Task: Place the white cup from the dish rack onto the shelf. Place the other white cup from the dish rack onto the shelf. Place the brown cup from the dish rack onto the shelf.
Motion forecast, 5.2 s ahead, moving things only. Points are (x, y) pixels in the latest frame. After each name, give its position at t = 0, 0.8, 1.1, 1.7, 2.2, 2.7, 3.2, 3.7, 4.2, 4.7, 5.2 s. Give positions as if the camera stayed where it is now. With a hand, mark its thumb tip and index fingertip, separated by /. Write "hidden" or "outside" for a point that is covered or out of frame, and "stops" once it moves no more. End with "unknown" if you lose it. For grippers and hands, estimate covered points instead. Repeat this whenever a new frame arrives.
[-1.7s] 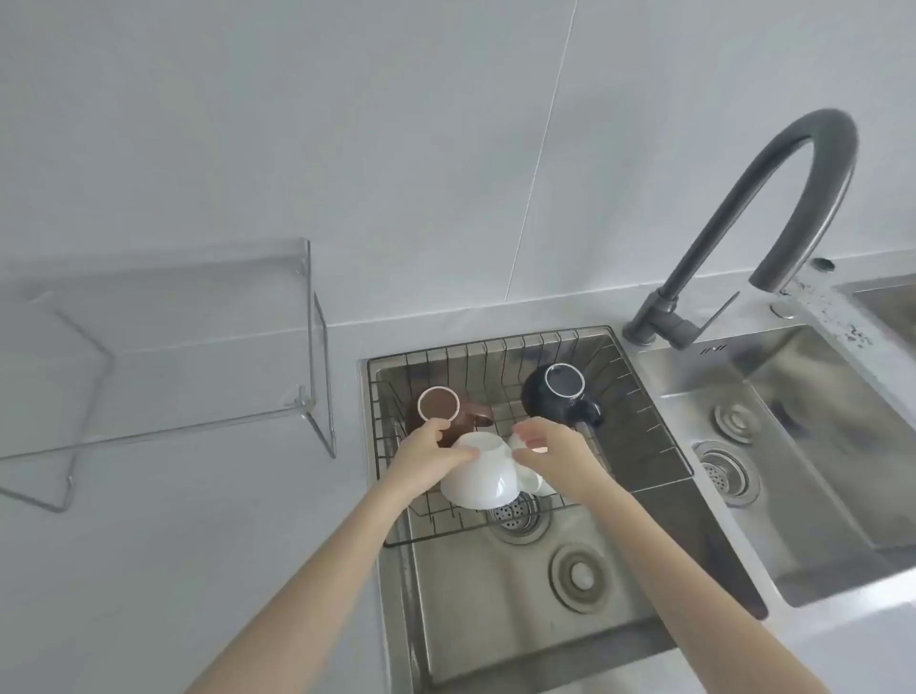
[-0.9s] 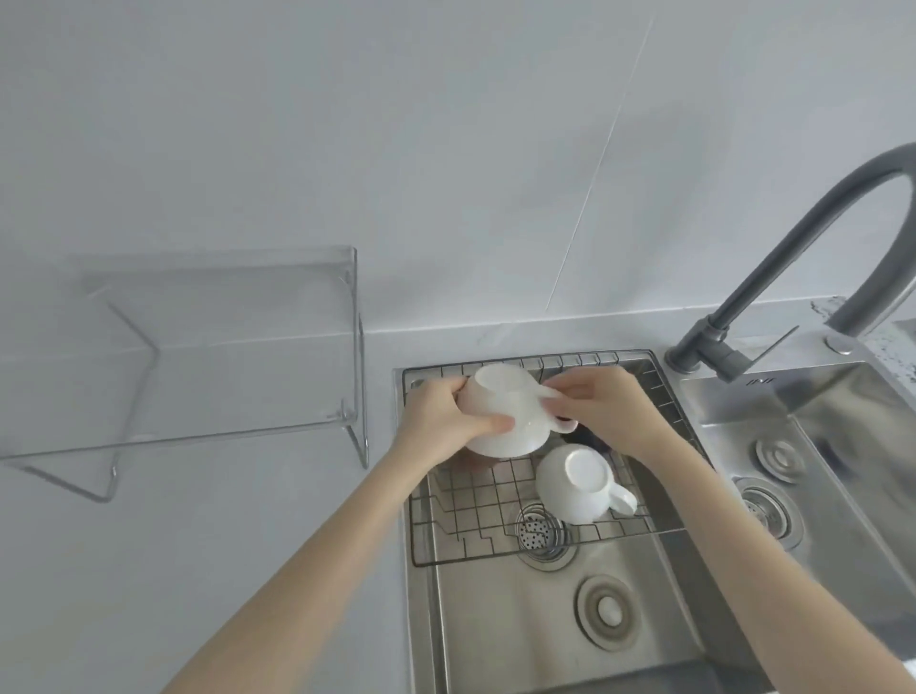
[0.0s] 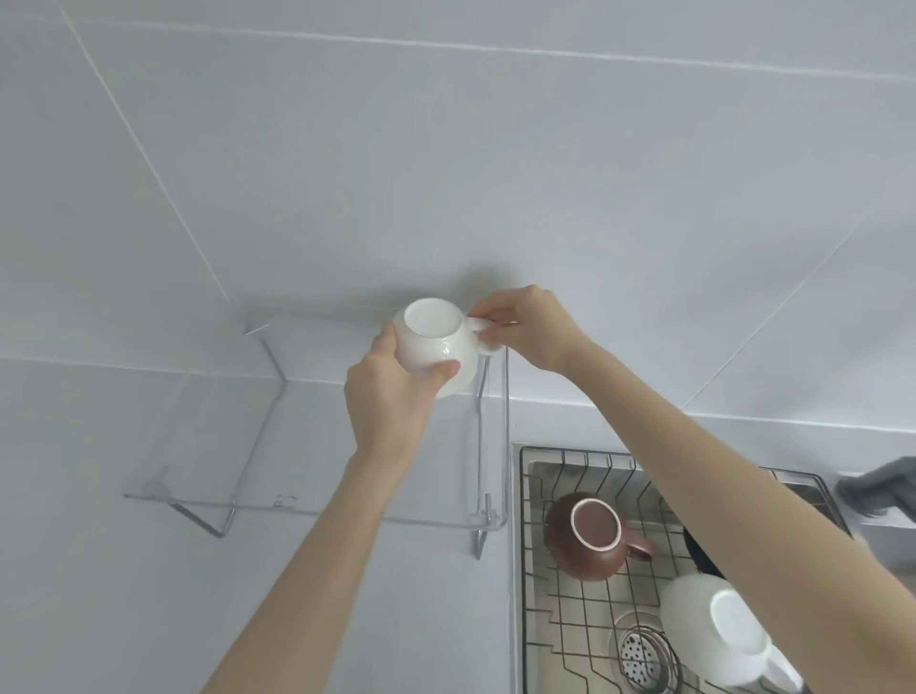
white ceramic cup: (719, 630) (719, 630) (719, 630) (727, 633) (716, 595) (551, 415) (426, 446) stops
left hand: (458, 360)/(416, 341) (601, 404)/(551, 333) (750, 610)/(687, 521) (751, 691)/(719, 595) (743, 645)/(692, 536) (576, 486)/(557, 378) (411, 495)/(425, 404) (429, 500)/(438, 401) (689, 544)/(656, 441) (632, 579)/(582, 502) (625, 566)/(586, 508)
right hand: (493, 342)/(474, 333) (620, 356)/(606, 322) (770, 519)/(751, 492) (786, 684)/(779, 665) (778, 630)/(772, 612) (615, 435)/(615, 426) (463, 468)/(473, 466) (468, 466)/(473, 455) (673, 465)/(665, 433) (648, 552)/(641, 529) (640, 550)/(635, 537)

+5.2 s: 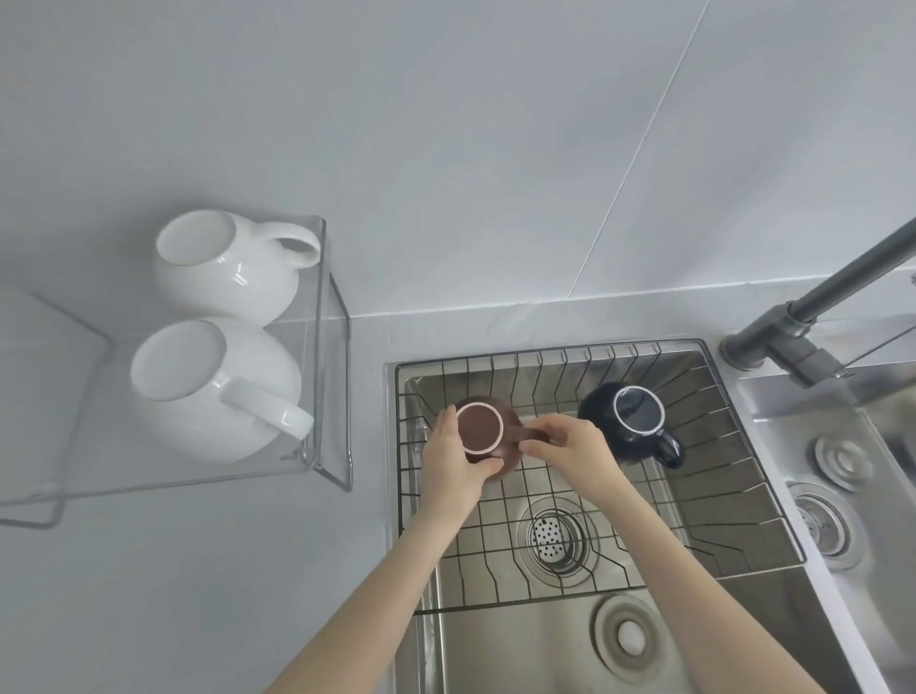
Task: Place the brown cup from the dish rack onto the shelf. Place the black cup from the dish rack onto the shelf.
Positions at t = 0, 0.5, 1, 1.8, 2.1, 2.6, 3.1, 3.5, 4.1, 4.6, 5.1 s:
brown ceramic cup: (484, 435) (420, 310) outside (39, 290) (42, 285) (34, 278) stops
black ceramic cup: (625, 421) (625, 421) (625, 421) (625, 421) (625, 421) (625, 421) (625, 421) (624, 421) (621, 417) (593, 346) (162, 310)
left hand: (506, 463)/(469, 414) (447, 351)/(345, 245) outside (20, 322)/outside (21, 315)/outside (18, 259)/outside (574, 402)/(544, 327) (642, 460)/(611, 397) (654, 457)/(628, 396) (627, 396)/(596, 331) (84, 418)/(78, 268)
right hand: (521, 444)/(517, 433) (486, 318)/(478, 305) outside/(7, 243) (35, 267)/(45, 251) (35, 261)/(51, 244) (59, 187)/(72, 128) (591, 331)/(581, 304) (686, 427)/(680, 406) (665, 447)/(669, 442) (656, 372)/(659, 366) (171, 339)/(208, 330)

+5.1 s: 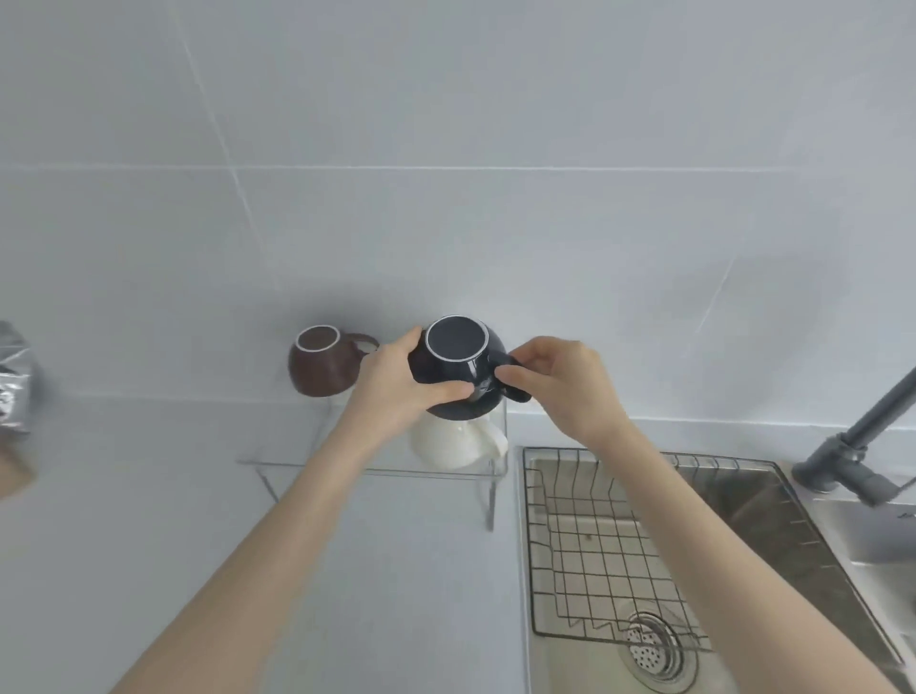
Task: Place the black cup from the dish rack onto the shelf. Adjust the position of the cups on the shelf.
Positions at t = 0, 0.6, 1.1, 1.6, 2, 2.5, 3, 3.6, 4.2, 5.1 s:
black ceramic cup: (459, 368) (286, 407) (287, 419) (281, 421) (283, 421) stops
left hand: (476, 392)/(455, 342) (288, 428)/(293, 376) (282, 440)/(289, 387) (251, 381)/(273, 388) (232, 394)/(267, 387) (229, 396)/(265, 394) (378, 376)/(408, 375) (392, 395)/(419, 397) (362, 369)/(383, 365) (392, 342)/(415, 355)
right hand: (500, 371)/(504, 372) (318, 410)/(326, 411) (309, 424)/(314, 424) (354, 419)/(352, 405) (345, 410)/(341, 406) (350, 401)/(348, 395) (483, 416)/(499, 391) (504, 435)/(498, 418) (536, 373)/(518, 362) (506, 353)/(494, 351)

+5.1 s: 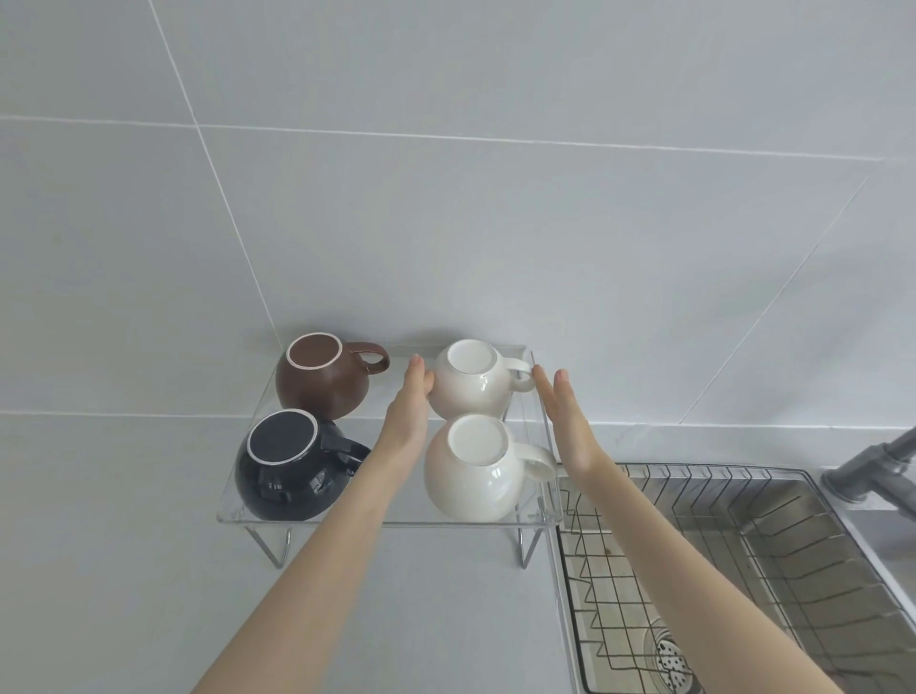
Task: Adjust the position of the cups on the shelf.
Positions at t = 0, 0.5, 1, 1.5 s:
left hand: (418, 357)/(437, 368) (322, 305)/(360, 331) (262, 333)/(290, 355) (263, 326)/(307, 350)
right hand: (560, 372)/(535, 364) (478, 306)/(449, 304) (382, 318)/(356, 338) (383, 335)/(339, 352)

